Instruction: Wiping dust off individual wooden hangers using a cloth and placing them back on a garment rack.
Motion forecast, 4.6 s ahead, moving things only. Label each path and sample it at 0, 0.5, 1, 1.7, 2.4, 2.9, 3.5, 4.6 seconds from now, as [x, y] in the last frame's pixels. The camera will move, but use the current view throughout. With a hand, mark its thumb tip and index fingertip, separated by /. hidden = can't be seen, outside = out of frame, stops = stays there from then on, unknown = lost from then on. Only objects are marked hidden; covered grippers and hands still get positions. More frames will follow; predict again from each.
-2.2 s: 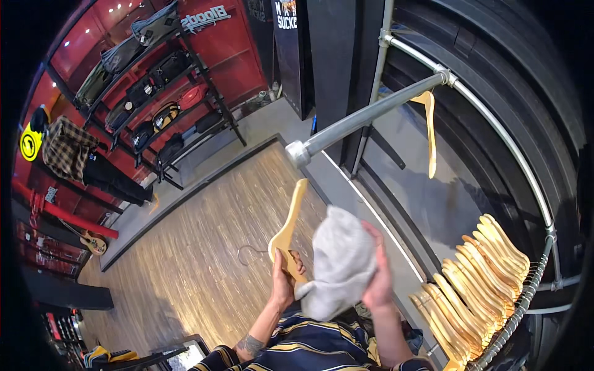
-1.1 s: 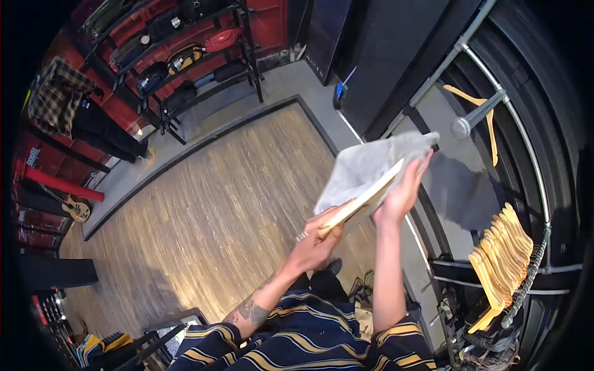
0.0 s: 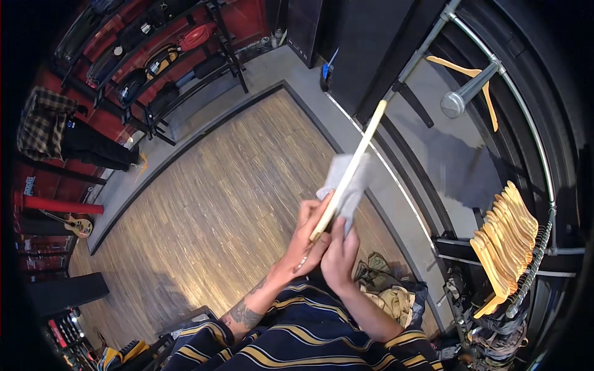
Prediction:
gray cloth: [345, 185] [300, 215] [296, 224] [313, 262] [300, 240] [380, 241] [371, 205] [318, 237]
wooden hanger: [347, 178] [294, 222] [300, 222] [262, 197] [275, 194] [306, 226] [313, 218] [270, 185]
left hand: [332, 237]/[329, 198] [273, 222]/[284, 197] [273, 224]/[294, 198] [240, 195]/[261, 180] [253, 192]/[265, 175] [299, 218]/[300, 222] [305, 203]/[322, 201] [254, 178]/[264, 175]
right hand: [347, 212]/[346, 196] [301, 253]/[295, 222] [299, 248]/[295, 215] [306, 282]/[303, 253] [307, 254]/[305, 224] [386, 231]/[389, 223] [360, 220]/[355, 201] [300, 254]/[302, 228]

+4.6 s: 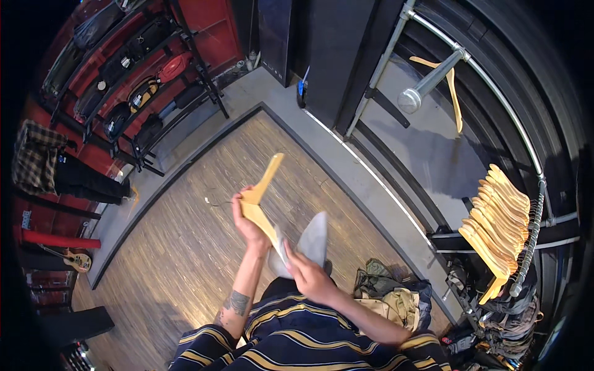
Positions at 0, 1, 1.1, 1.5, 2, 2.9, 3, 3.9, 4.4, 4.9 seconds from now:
gray cloth: [304, 247] [384, 319] [393, 327] [433, 334] [459, 321] [436, 333] [424, 327] [451, 146] [427, 199] [374, 189]
wooden hanger: [252, 202] [411, 273] [432, 292] [496, 312] [499, 307] [496, 281] stops
wooden hanger: [447, 72] [447, 72] [447, 72] [447, 72] [447, 72] [447, 72] [447, 72] [442, 59] [390, 150] [344, 195]
left hand: [238, 198]/[247, 194] [356, 262]/[355, 257] [367, 271]/[368, 263] [461, 273]/[469, 267] [453, 268]/[457, 261] [426, 235]/[421, 233] [422, 233]/[417, 233] [367, 192]/[369, 197] [352, 191]/[349, 191] [337, 220]/[336, 223]
right hand: [289, 265]/[288, 241] [411, 317]/[404, 319] [418, 329]/[411, 329] [459, 337]/[455, 330] [478, 328]/[477, 321] [458, 318]/[449, 328] [447, 302]/[438, 313] [456, 108]/[459, 108] [415, 184]/[415, 180] [381, 204]/[388, 176]

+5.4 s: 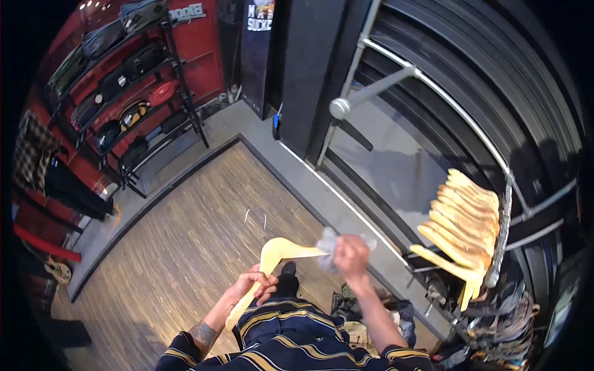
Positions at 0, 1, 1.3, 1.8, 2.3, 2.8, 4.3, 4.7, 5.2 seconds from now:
gray cloth: [332, 249] [219, 317] [188, 327] [184, 320] [200, 324] [234, 360] [335, 311] [303, 251] [246, 248]
wooden hanger: [276, 249] [185, 280] [178, 301] [158, 292] [171, 298] [192, 290] [275, 283] [259, 268] [248, 224]
left hand: [268, 286]/[281, 268] [190, 306]/[193, 279] [159, 293]/[183, 274] [152, 261]/[166, 272] [147, 274]/[189, 260] [155, 270]/[193, 275] [237, 256]/[267, 257] [260, 236]/[281, 243] [214, 204]/[243, 195]
right hand: [335, 241]/[336, 241] [212, 330]/[212, 321] [181, 319]/[186, 306] [179, 315]/[188, 306] [198, 309]/[204, 304] [235, 354]/[234, 346] [340, 300]/[340, 301] [266, 283]/[269, 268] [246, 285]/[242, 269]

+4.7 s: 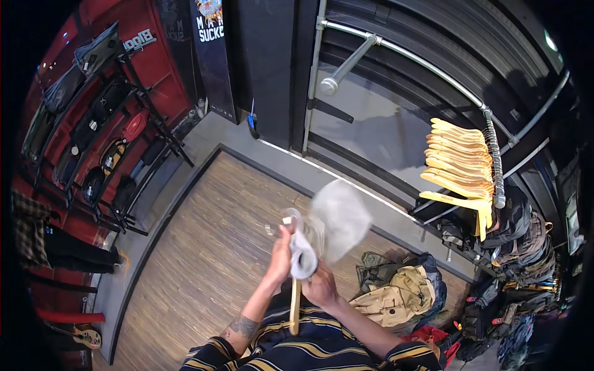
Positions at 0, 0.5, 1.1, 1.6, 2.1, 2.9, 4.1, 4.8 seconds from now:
gray cloth: [327, 227] [273, 242] [328, 206] [359, 192] [358, 199] [333, 239] [402, 233] [419, 284]
wooden hanger: [295, 255] [267, 220] [332, 200] [358, 210] [352, 208] [309, 211] [341, 213] [444, 245]
left hand: [283, 226]/[303, 227] [228, 211]/[252, 194] [286, 204]/[302, 186] [335, 199]/[349, 188] [325, 198]/[338, 186] [279, 210]/[297, 194] [334, 189]/[337, 206] [412, 224]/[408, 215]
right hand: [302, 269]/[301, 254] [286, 277]/[276, 264] [335, 222]/[338, 206] [368, 196]/[354, 202] [362, 200]/[350, 203] [337, 242]/[335, 242] [387, 243]/[397, 229] [446, 289]/[441, 289]

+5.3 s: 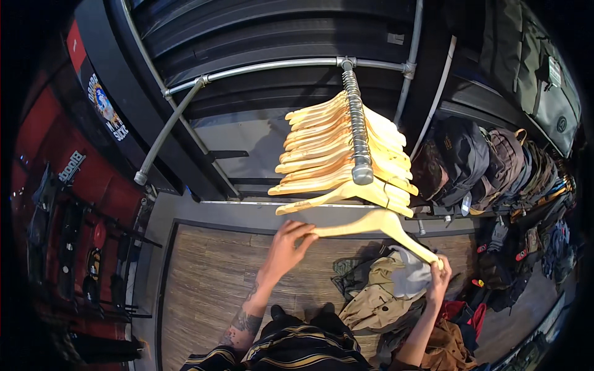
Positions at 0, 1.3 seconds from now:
gray cloth: [410, 274] [389, 286]
wooden hanger: [382, 221] [365, 243]
left hand: [317, 237]/[315, 225] [338, 252]/[344, 239]
right hand: [435, 262]/[433, 259] [397, 272]/[400, 268]

